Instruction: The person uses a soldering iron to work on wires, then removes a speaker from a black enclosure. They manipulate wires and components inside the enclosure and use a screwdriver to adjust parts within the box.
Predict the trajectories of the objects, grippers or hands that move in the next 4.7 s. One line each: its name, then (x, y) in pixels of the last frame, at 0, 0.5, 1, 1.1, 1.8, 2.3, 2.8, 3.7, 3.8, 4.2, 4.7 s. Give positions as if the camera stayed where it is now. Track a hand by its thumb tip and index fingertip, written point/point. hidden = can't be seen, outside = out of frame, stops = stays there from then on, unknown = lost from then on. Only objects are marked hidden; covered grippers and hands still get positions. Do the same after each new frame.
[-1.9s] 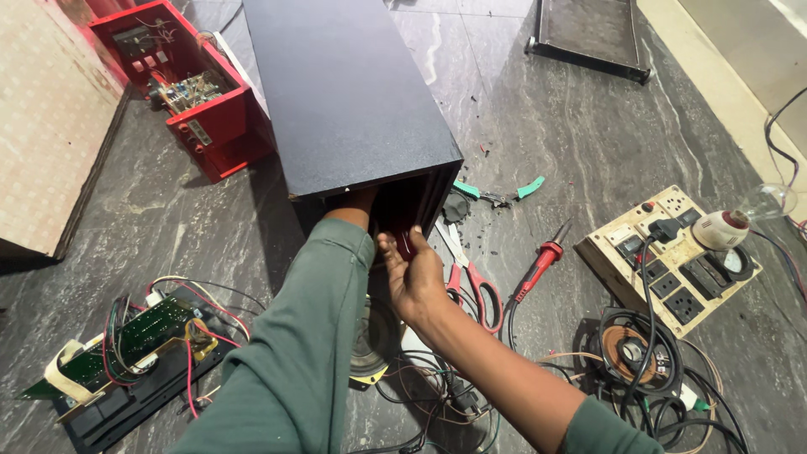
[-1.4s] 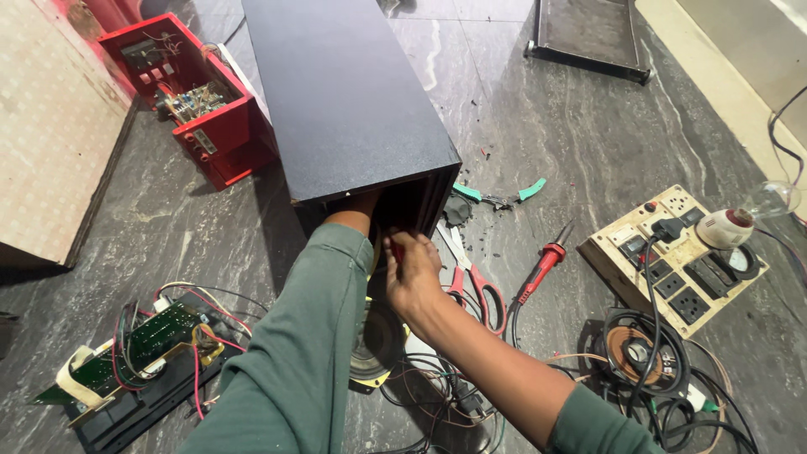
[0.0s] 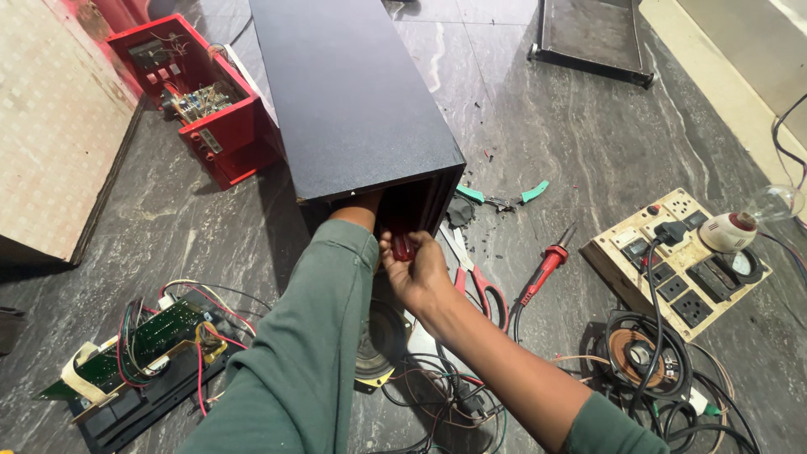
red-handled screwdriver: (402, 246) (411, 246) (410, 247) (410, 253) (485, 279) (539, 355) (593, 401) (604, 392) (602, 391) (574, 364) (440, 284)
right hand: (414, 231)/(404, 232) (416, 233)/(410, 235) (419, 233)/(409, 239) (415, 238)/(411, 243) (501, 304)/(498, 298) (552, 388)/(550, 383) (598, 430)/(592, 422) (608, 417)/(603, 425) (606, 415)/(602, 425) (579, 386)/(578, 391) (441, 311)/(444, 313)

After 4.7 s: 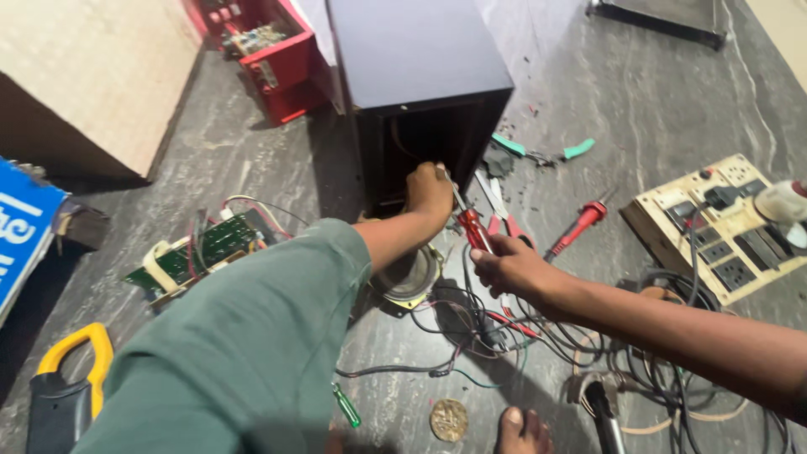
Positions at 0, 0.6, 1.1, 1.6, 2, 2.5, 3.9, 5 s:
red-handled screwdriver: (473, 230) (436, 178) hidden hidden hidden hidden hidden hidden
left hand: (441, 163)/(447, 175) (443, 117)/(442, 124) (436, 119)/(434, 125) (419, 136)/(416, 142) (416, 134)/(413, 141) (421, 122)/(417, 129) (449, 128)/(443, 141) (423, 170)/(427, 184)
right hand: (472, 254)/(474, 258) (431, 187)/(434, 196) (409, 179)/(423, 185) (408, 177)/(414, 186) (413, 184)/(415, 194) (422, 185)/(427, 191) (408, 153)/(402, 164) (414, 153)/(405, 154)

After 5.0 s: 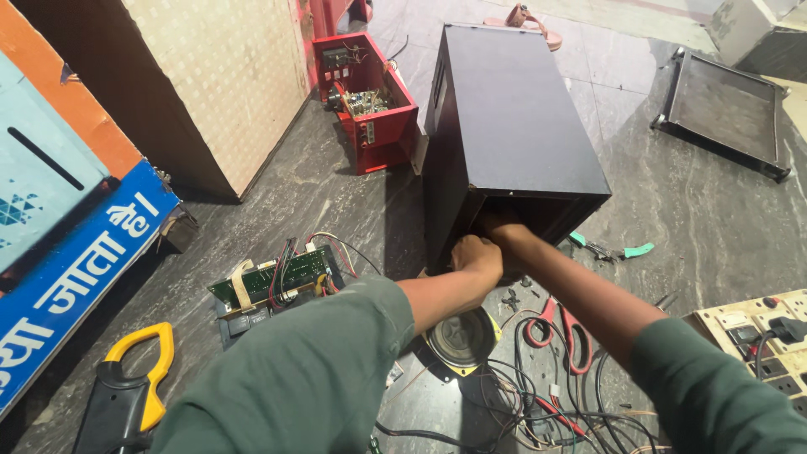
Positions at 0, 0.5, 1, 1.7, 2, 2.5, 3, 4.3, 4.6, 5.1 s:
left hand: (483, 240)/(483, 252) (495, 246)/(487, 246) (488, 238)/(483, 246) (482, 243)/(479, 247) (482, 231)/(481, 247) (486, 236)/(485, 240) (487, 249)/(479, 243) (490, 244)/(483, 256) (487, 231)/(485, 255) (486, 221)/(481, 242)
right hand: (475, 221)/(465, 220) (473, 210)/(459, 214) (473, 214)/(457, 222) (466, 196)/(456, 197) (467, 191)/(457, 199) (470, 199)/(457, 201) (461, 205)/(454, 214) (462, 205)/(455, 214) (469, 198)/(456, 204) (470, 190)/(454, 194)

